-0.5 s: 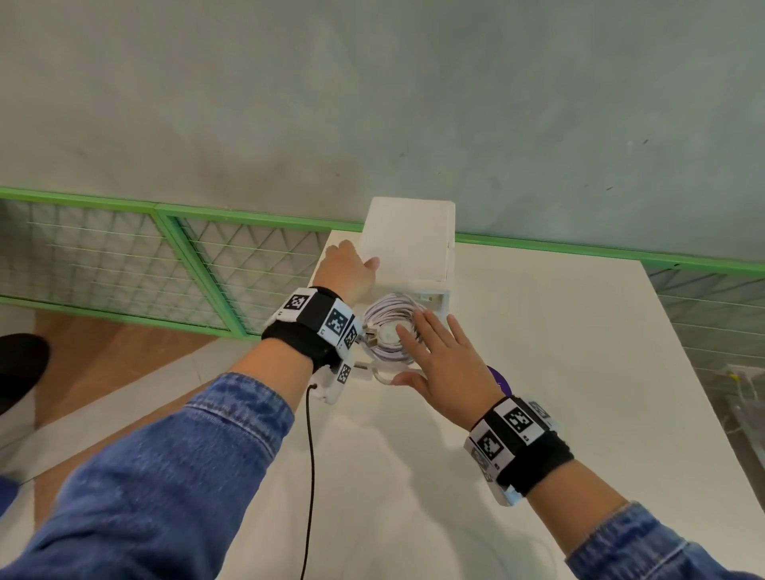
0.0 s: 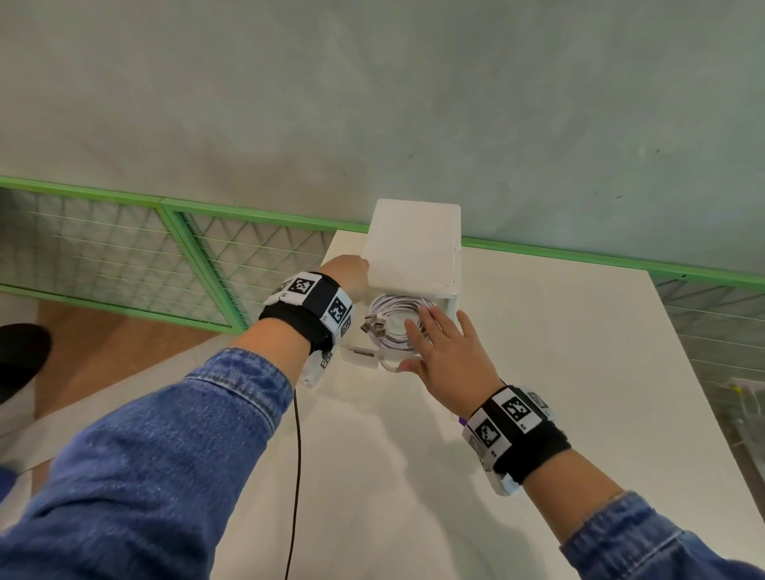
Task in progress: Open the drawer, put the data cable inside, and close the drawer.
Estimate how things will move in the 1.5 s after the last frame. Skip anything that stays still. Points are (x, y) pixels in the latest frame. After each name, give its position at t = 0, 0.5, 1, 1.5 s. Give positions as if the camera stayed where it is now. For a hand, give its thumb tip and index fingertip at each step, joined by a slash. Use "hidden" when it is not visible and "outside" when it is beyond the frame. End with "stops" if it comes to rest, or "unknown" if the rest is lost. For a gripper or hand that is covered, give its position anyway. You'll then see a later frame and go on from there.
clear plastic drawer: (391, 355) (394, 356) (393, 335) (402, 311)
left hand: (355, 273)/(355, 270) (391, 267)/(364, 252) (391, 272)/(372, 251) (391, 272)/(371, 251)
right hand: (402, 359)/(417, 339) (407, 358)/(407, 339) (410, 336)/(410, 321) (417, 317)/(420, 303)

